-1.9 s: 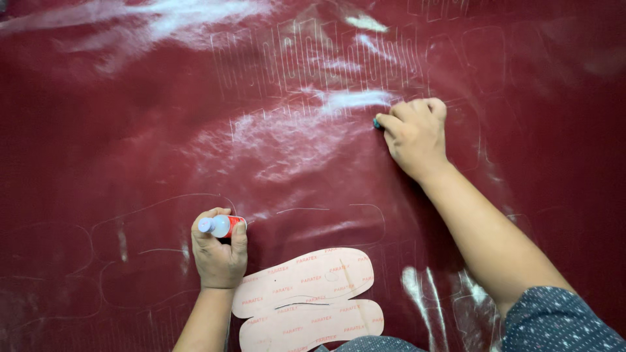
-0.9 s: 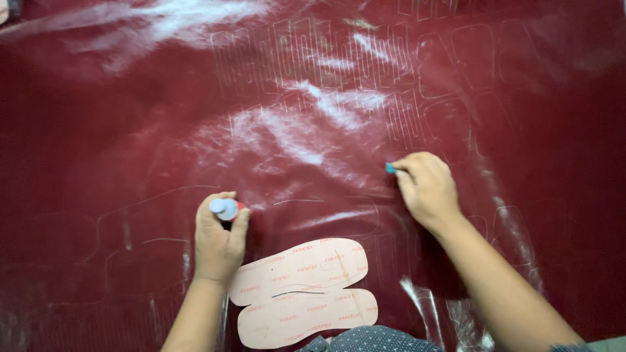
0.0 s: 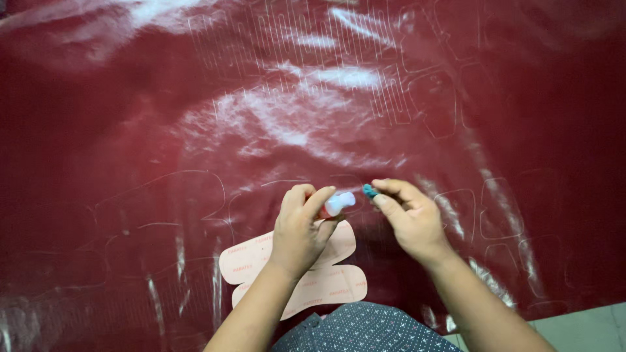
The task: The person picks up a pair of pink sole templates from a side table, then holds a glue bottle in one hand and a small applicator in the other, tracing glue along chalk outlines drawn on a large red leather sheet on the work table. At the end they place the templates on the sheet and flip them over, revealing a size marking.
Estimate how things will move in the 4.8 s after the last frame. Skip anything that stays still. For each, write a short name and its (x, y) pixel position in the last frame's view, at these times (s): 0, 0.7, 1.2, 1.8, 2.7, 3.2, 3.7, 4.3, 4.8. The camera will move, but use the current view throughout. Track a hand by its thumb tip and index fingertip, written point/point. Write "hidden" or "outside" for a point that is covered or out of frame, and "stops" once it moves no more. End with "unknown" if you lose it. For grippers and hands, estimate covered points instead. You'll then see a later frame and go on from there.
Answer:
small white bottle with red label: (331, 206) (328, 206) (286, 204) (291, 205) stops
small teal applicator wad: (370, 191) (348, 204) (399, 104) (386, 122) (387, 79) (364, 131) (385, 106) (383, 134) (395, 126)
left hand: (340, 218)/(331, 190) (327, 214)/(329, 193) (306, 207)/(285, 185) (310, 207)/(288, 186) stops
right hand: (381, 200)/(377, 188) (352, 206)/(346, 198) (402, 110)/(405, 109) (390, 125)/(393, 126) (387, 87)/(389, 96) (380, 129)/(376, 128) (390, 113)/(389, 118) (390, 131)/(396, 139) (398, 127)/(410, 139)

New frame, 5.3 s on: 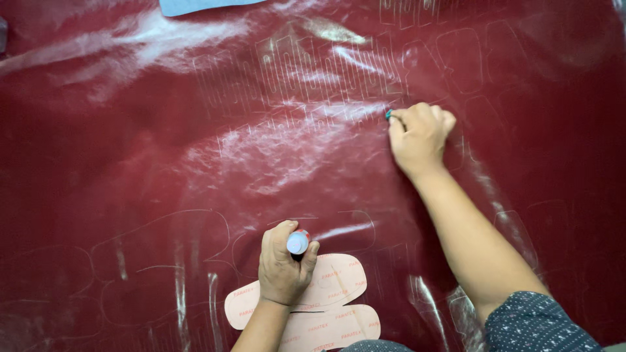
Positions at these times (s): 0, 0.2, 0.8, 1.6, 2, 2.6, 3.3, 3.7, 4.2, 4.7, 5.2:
small white bottle with red label: (298, 242) (299, 243) (295, 238) (349, 230) (348, 229) (312, 226) (314, 233) (314, 234) (316, 234) stops
small teal applicator wad: (388, 114) (353, 136) (329, 167) (375, 220) (370, 226) (428, 180) (460, 159) (430, 174) (420, 167) (410, 158) (403, 148)
left hand: (318, 244)/(294, 221) (318, 244)/(295, 222) (315, 240)/(291, 220) (354, 236)/(358, 211) (348, 230)/(360, 211) (328, 228)/(312, 210) (328, 236)/(311, 214) (329, 235)/(310, 214) (332, 236)/(313, 214) stops
right hand: (387, 121)/(386, 122) (371, 142)/(370, 150) (356, 148)/(362, 158) (384, 228)/(376, 217) (378, 230)/(368, 218) (434, 184)/(434, 182) (455, 165)/(455, 166) (436, 179)/(436, 178) (428, 168)/(430, 170) (417, 158)/(419, 159) (411, 150)/(412, 150)

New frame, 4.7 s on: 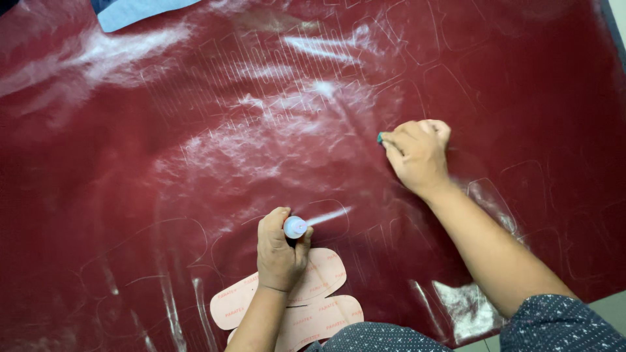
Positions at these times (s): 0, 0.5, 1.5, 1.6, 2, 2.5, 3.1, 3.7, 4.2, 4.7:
small teal applicator wad: (380, 138) (373, 129) (362, 107) (389, 83) (424, 65) (426, 75) (406, 106) (431, 111) (440, 119) (435, 101)
right hand: (387, 137)/(389, 138) (381, 130)/(382, 129) (375, 103)/(375, 102) (397, 89)/(401, 98) (423, 68)/(420, 70) (429, 79)/(428, 83) (415, 106)/(415, 105) (432, 116)/(430, 120) (441, 125)/(441, 129) (438, 105)/(436, 107)

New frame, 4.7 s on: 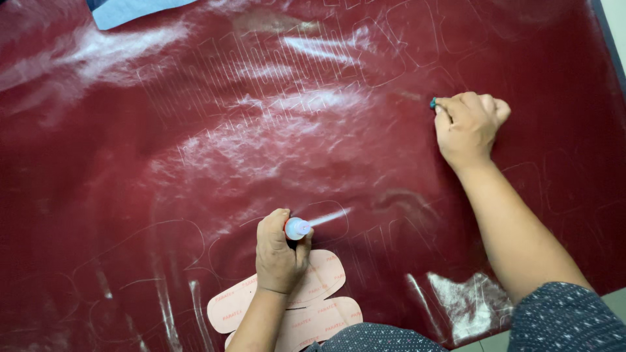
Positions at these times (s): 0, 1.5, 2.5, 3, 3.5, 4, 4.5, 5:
small white bottle with red label: (295, 229) (302, 293) (315, 298) (508, 322) (502, 289) (432, 249) (341, 250) (349, 254)
small teal applicator wad: (433, 104) (360, 276) (470, 297) (537, 307) (507, 256) (471, 208) (433, 135) (437, 95)
left hand: (311, 231)/(286, 210) (317, 299)/(295, 281) (331, 301)/(312, 282) (510, 329)/(510, 308) (495, 288)/(523, 275) (439, 246)/(426, 237) (358, 239)/(328, 244) (367, 243)/(334, 246)
right hand: (436, 108)/(434, 110) (368, 278)/(362, 268) (479, 308)/(473, 293) (547, 319)/(541, 305) (518, 256)/(500, 244) (486, 211)/(473, 203) (443, 130)/(442, 128) (451, 94)/(455, 103)

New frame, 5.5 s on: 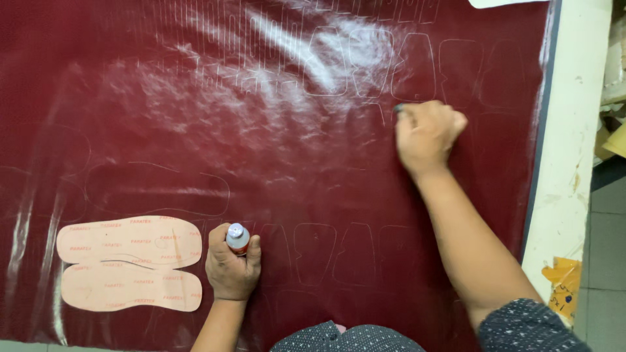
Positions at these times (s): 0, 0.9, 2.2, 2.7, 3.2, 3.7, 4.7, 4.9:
small white bottle with red label: (238, 240) (239, 239) (238, 238) (238, 232) (313, 245) (321, 252) (269, 231) (269, 230)
small teal applicator wad: (398, 109) (362, 102) (364, 171) (371, 145) (343, 229) (346, 242) (409, 150) (412, 143)
left hand: (259, 237)/(229, 226) (261, 237)/(231, 225) (259, 235)/(230, 224) (258, 231)/(232, 219) (312, 256)/(306, 229) (317, 250)/(332, 235) (289, 229)/(263, 213) (290, 229)/(264, 214)
right hand: (400, 115)/(399, 114) (369, 104)/(364, 106) (370, 178)/(369, 178) (376, 150)/(375, 147) (354, 235)/(347, 221) (353, 237)/(343, 232) (422, 148)/(420, 156) (428, 138)/(426, 139)

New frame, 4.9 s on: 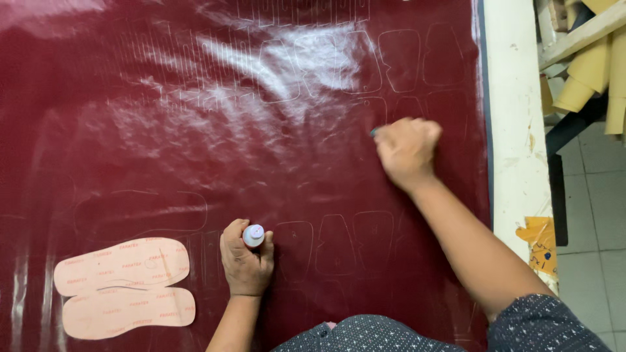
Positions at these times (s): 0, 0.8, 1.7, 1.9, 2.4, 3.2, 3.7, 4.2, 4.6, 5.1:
small white bottle with red label: (252, 237) (254, 238) (256, 237) (255, 236) (255, 236) (254, 237) (255, 236) (257, 231) (314, 225) (311, 226)
small teal applicator wad: (374, 133) (403, 91) (340, 112) (355, 98) (368, 142) (406, 142) (346, 126) (325, 181) (339, 214) (340, 230)
left hand: (272, 233)/(244, 221) (272, 233)/(244, 222) (274, 233)/(246, 221) (274, 232)/(245, 221) (274, 233)/(246, 221) (272, 233)/(245, 221) (273, 232)/(246, 221) (275, 231)/(254, 216) (313, 234)/(308, 208) (308, 229)/(312, 211)
right hand: (386, 126)/(386, 128) (402, 98)/(401, 108) (355, 104)/(354, 106) (357, 105)/(352, 108) (367, 153)/(365, 156) (402, 148)/(401, 154) (358, 128)/(354, 131) (338, 179)/(336, 177) (349, 220)/(343, 211) (342, 228)/(336, 222)

